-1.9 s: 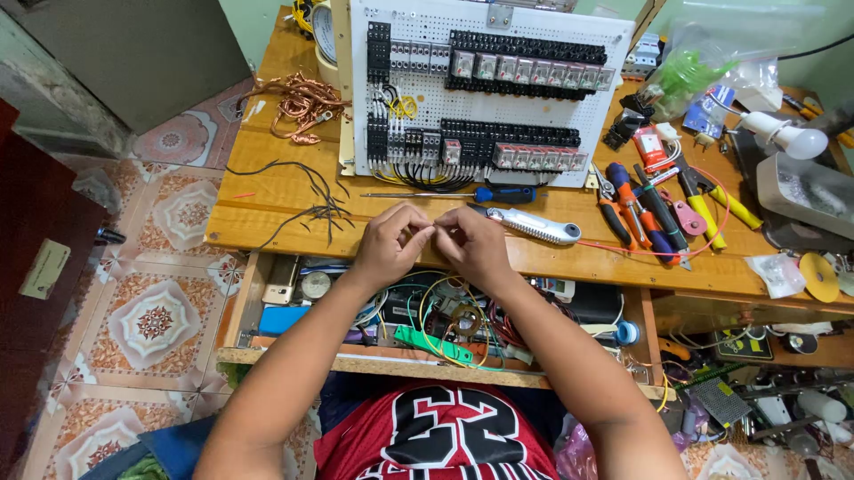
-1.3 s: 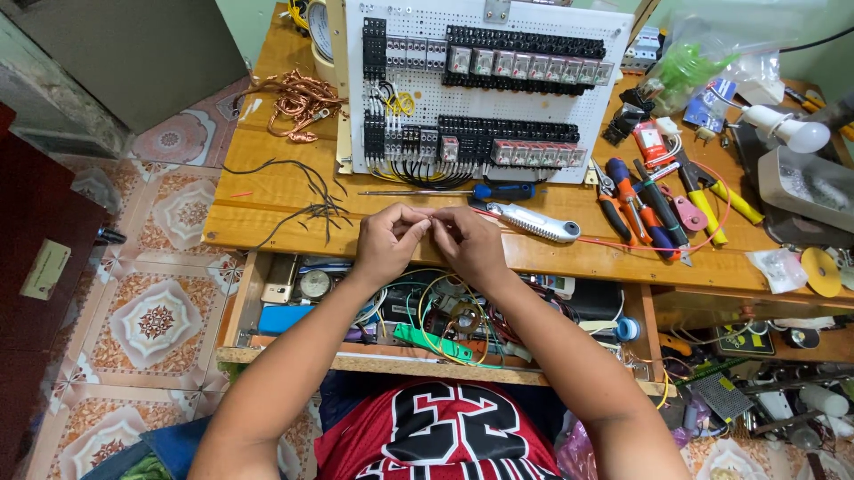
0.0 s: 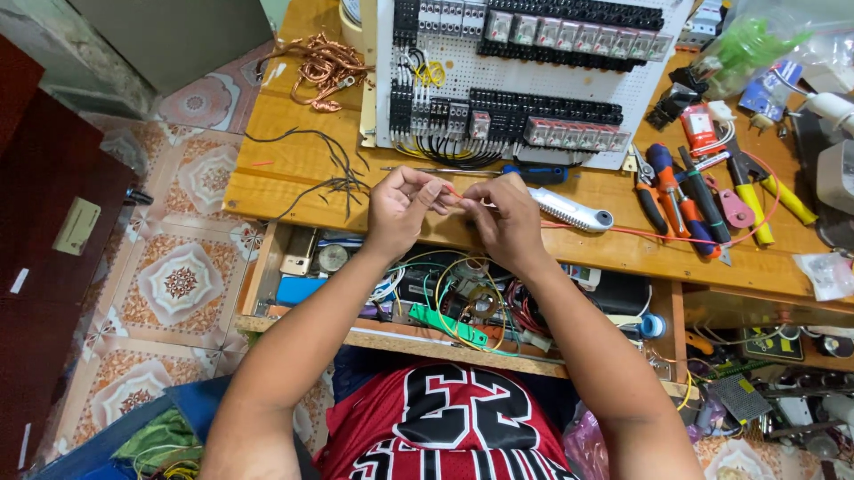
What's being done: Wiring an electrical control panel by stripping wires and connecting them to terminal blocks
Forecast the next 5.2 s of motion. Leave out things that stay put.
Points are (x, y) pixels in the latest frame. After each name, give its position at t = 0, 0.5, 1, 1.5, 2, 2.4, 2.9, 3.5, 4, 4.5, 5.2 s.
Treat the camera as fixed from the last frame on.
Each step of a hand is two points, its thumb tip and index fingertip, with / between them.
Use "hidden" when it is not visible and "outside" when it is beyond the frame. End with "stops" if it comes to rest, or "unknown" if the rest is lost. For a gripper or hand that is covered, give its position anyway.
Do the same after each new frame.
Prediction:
thin red wire: (617, 229) (614, 229) (623, 230) (624, 230) (622, 232) (631, 234) (514, 211) (513, 208) (631, 236) (609, 234) (602, 233)
white utility knife: (566, 208) (566, 208) (566, 208) (566, 208) (566, 208) (539, 194) (537, 197) (526, 189) (477, 203) (471, 204) (469, 211)
left hand: (438, 180)/(438, 179) (442, 186)/(440, 183) (443, 193)/(440, 191) (451, 200)/(444, 202) (448, 205)/(441, 203) (439, 205)/(438, 205) (432, 198)/(439, 200) (422, 197)/(437, 199) stops
right hand: (463, 198)/(465, 197) (469, 198)/(476, 198) (470, 200)/(475, 198) (466, 204)/(471, 202) (472, 205)/(475, 198) (532, 203)/(540, 167) (540, 209)/(535, 180) (540, 203)/(523, 176) (480, 209)/(481, 202) (469, 210)/(471, 203) (467, 218)/(468, 213)

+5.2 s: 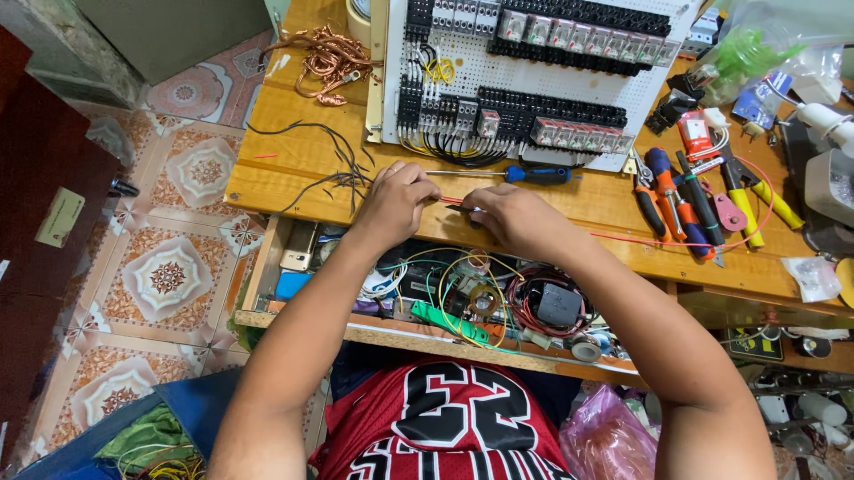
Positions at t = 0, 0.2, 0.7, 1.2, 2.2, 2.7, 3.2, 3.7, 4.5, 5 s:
thin red wire: (603, 235) (606, 236) (624, 239) (638, 242) (664, 244) (666, 244) (671, 244) (665, 242) (631, 240) (621, 239)
right hand: (472, 218)/(472, 213) (472, 218)/(474, 211) (473, 212)/(471, 202) (467, 204)/(466, 202) (465, 204)/(459, 202) (467, 205)/(455, 199) (469, 203)/(458, 198) (464, 201)/(456, 196) (464, 206)/(461, 206) (468, 206)/(467, 209)

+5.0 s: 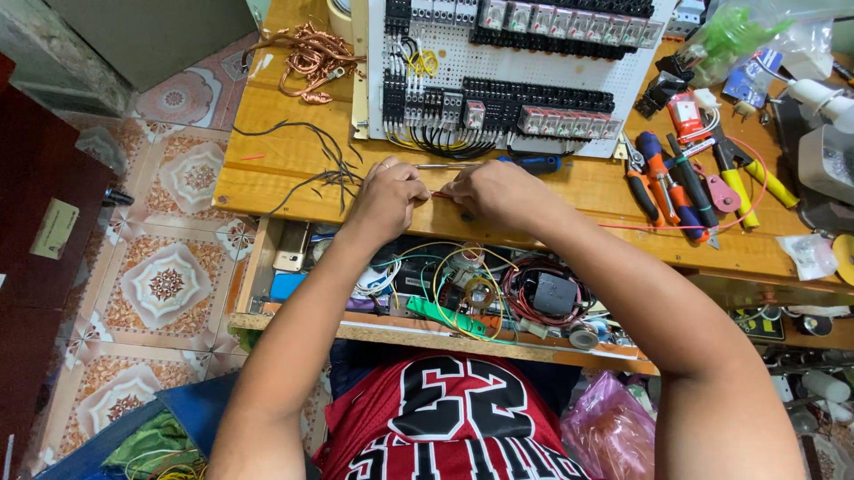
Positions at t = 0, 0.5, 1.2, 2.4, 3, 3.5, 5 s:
thin red wire: (614, 225) (620, 227) (633, 228) (619, 226) (623, 227) (626, 227) (630, 227)

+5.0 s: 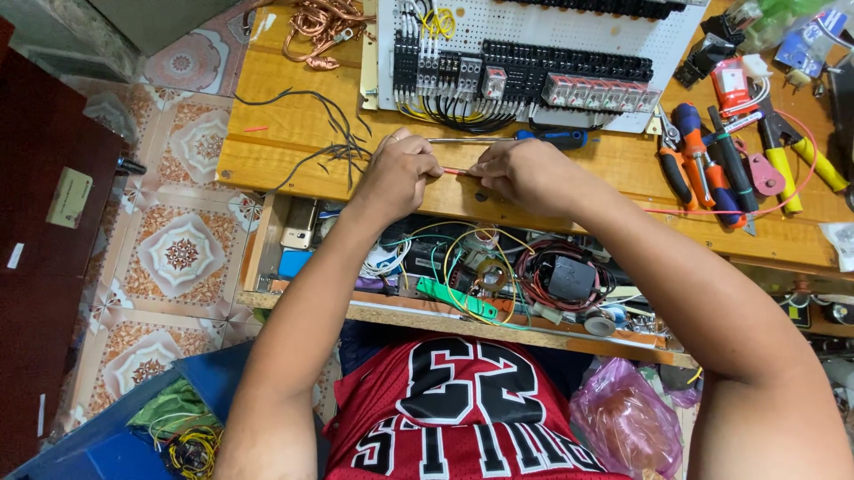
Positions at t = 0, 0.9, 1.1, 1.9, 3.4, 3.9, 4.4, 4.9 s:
thin red wire: (657, 211) (663, 213) (658, 212) (637, 211) (645, 213) (680, 214) stops
left hand: (424, 169)/(435, 178) (438, 173)/(442, 181) (438, 174)/(442, 182) (434, 176)/(446, 177) (460, 168)/(452, 165) stops

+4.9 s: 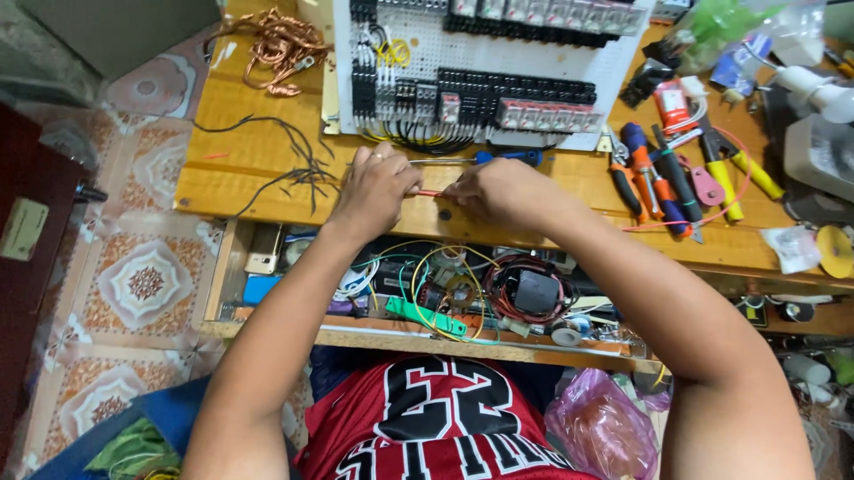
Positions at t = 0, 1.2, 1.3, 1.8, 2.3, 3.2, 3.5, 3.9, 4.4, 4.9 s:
thin red wire: (632, 228) (636, 226) (635, 226) (628, 224) (468, 204) (611, 254) (623, 279) (613, 283) (613, 281) (611, 274)
white utility knife: hidden hidden hidden hidden (546, 193) (585, 202) stops
left hand: (420, 186)/(411, 189) (421, 185)/(414, 189) (421, 186)/(414, 189) (411, 182)/(402, 187) (415, 182)/(412, 182) (492, 191)/(489, 181) (504, 206)/(508, 198) (493, 204)/(497, 204) (504, 214)/(501, 202) (495, 210)/(506, 209)
right hand: (461, 204)/(454, 200) (470, 200)/(464, 198) (472, 203)/(466, 200) (476, 204)/(466, 199) (512, 199)/(495, 193) (500, 204)/(496, 195) (515, 196)/(510, 192) (520, 194)/(511, 204) (518, 196)/(513, 204) (518, 188)/(512, 199)

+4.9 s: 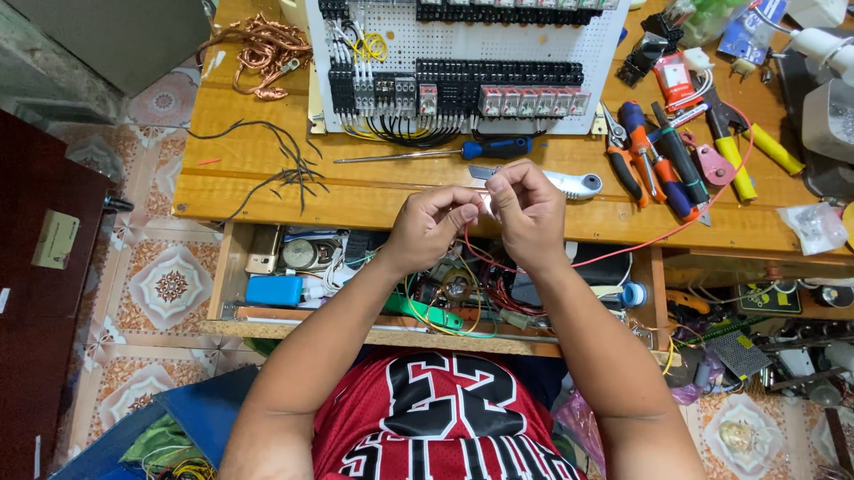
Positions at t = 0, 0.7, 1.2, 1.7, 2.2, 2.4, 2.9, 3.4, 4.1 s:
left hand: (474, 200)/(486, 198) (478, 199)/(474, 193) (475, 197)/(474, 198) (469, 193)/(468, 195) (472, 193)/(474, 191) (477, 200)/(481, 193) (462, 192)/(466, 189) (439, 172)/(446, 176) (415, 154)/(419, 162)
right hand: (496, 176)/(492, 187) (480, 194)/(475, 187) (486, 198)/(480, 195) (478, 191)/(476, 191) (490, 182)/(481, 173) (487, 182)/(486, 181) (470, 200)/(471, 200) (464, 209)/(464, 217) (430, 224)/(437, 228)

